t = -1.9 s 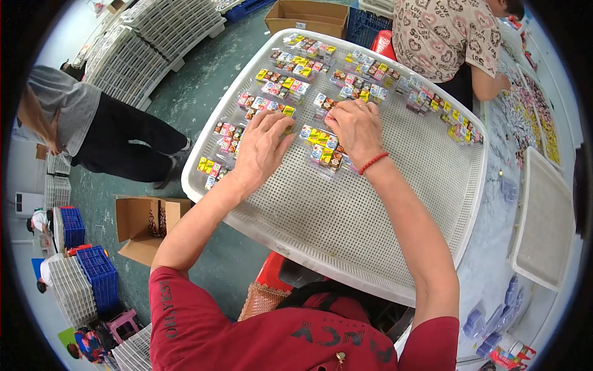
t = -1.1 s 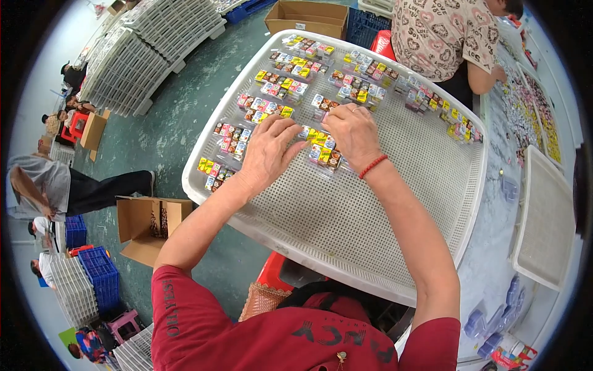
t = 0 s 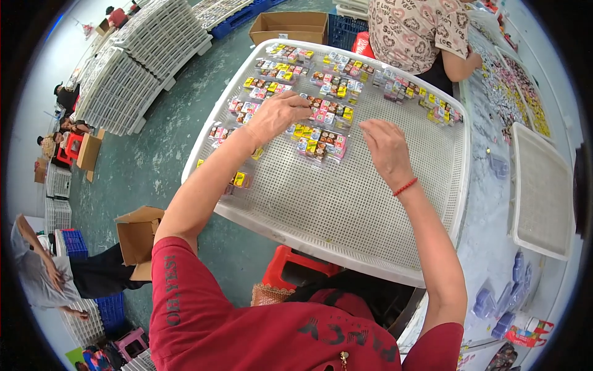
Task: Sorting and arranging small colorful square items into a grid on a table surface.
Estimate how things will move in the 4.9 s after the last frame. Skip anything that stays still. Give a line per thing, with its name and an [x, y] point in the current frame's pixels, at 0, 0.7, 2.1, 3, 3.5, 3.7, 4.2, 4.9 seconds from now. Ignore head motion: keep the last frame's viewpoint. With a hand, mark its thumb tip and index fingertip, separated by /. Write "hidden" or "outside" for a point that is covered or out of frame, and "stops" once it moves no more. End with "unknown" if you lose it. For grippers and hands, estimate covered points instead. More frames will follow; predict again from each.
clear plastic blister tray: hidden hidden [468, 310] outside outside outside outside outside
left hand: [298, 117]/[309, 113] [290, 111]/[308, 102] [481, 300]/[482, 295] outside [442, 328]/[449, 328] [401, 366]/[414, 369] outside [429, 359]/[432, 361]
right hand: [367, 134]/[363, 126] [333, 137]/[330, 127] [451, 357]/[460, 357] outside outside outside outside outside

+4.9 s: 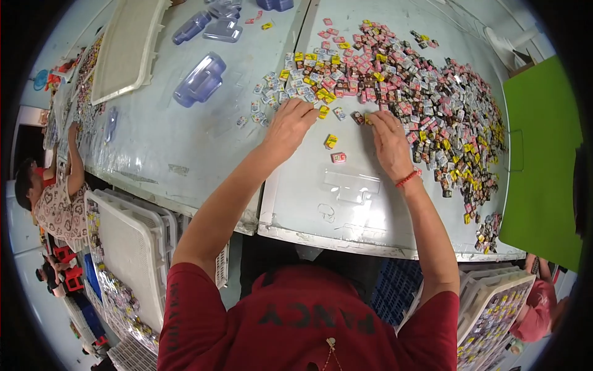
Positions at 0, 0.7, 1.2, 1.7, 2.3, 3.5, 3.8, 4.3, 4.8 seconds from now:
small yellow tile: [331, 141] [331, 141] [331, 141] [331, 141] [331, 141] [336, 149] stops
small brown tile: hidden [324, 139] [324, 136] [324, 136] [324, 136] [327, 148] [328, 151] stops
small blue-white tile: hidden [317, 144] [316, 144] [307, 135] [310, 136] [322, 148] [322, 151] stops
small dark brown tile: hidden hidden [364, 134] [362, 156] [356, 151] [352, 156] [352, 162] [353, 158] [353, 157]
left hand: [311, 123]/[315, 113] [317, 147]/[331, 135] [317, 156]/[318, 138] [308, 143]/[307, 132] [311, 144]/[321, 124] [325, 157]/[339, 142] [325, 162]/[337, 145] [328, 165]/[340, 145] [332, 162]/[340, 145]
right hand: [373, 129]/[368, 114] [364, 132]/[358, 119] [367, 139]/[365, 128] [364, 160]/[365, 149] [354, 158]/[355, 146] [352, 161]/[353, 149] [353, 169]/[354, 155] [350, 165]/[350, 148] [349, 165]/[349, 150]

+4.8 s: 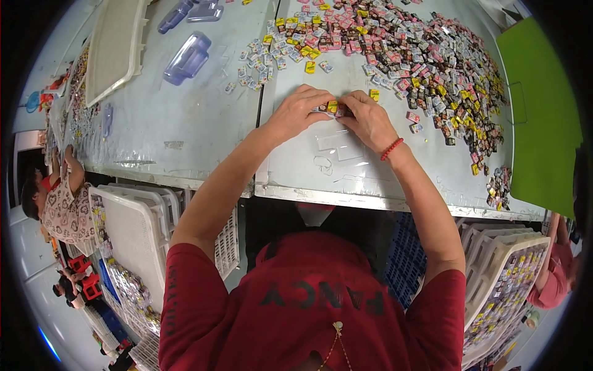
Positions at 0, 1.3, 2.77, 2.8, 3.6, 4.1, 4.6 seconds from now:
small pink tile: [340, 109] [346, 133] [351, 134] [351, 134] hidden hidden hidden
small yellow tile: [332, 107] [338, 133] [341, 133] [341, 133] hidden hidden hidden
small brown tile: [323, 108] hidden [332, 131] [332, 131] hidden hidden hidden
small blue-white tile: [315, 109] hidden [322, 130] [322, 130] hidden hidden hidden
small dark brown tile: [347, 111] [353, 135] [360, 135] [360, 135] hidden hidden hidden
small yellow tile: [309, 67] [309, 67] [311, 77] [310, 78] [364, 134] [363, 131] [359, 139]
small blue-white tile: [325, 67] [325, 67] [322, 74] [323, 75] [372, 136] [369, 133] [367, 138]
left hand: [325, 116]/[331, 98] [335, 143]/[337, 127] [309, 81]/[313, 72] [308, 82]/[312, 73] [361, 142]/[363, 133] [356, 140]/[362, 131] [402, 103]/[410, 98]
right hand: [343, 117]/[341, 102] [351, 141]/[352, 126] [332, 78]/[331, 72] [334, 80]/[332, 73] [372, 141]/[376, 132] [370, 150]/[376, 136] [434, 124]/[438, 114]

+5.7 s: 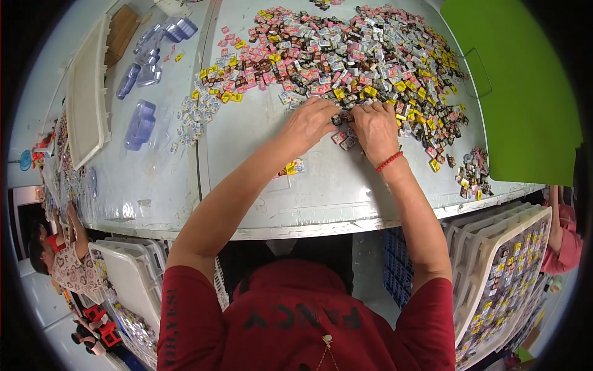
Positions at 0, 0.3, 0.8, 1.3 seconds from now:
small brown tile: [348, 116] [350, 116] [357, 157] [360, 155]
left hand: [333, 129]/[336, 113] [334, 130]/[336, 114] [333, 147]/[343, 136] [339, 153]/[349, 139]
right hand: [356, 121]/[357, 118] [353, 123]/[354, 108] [358, 163]/[361, 150] [360, 159]/[366, 147]

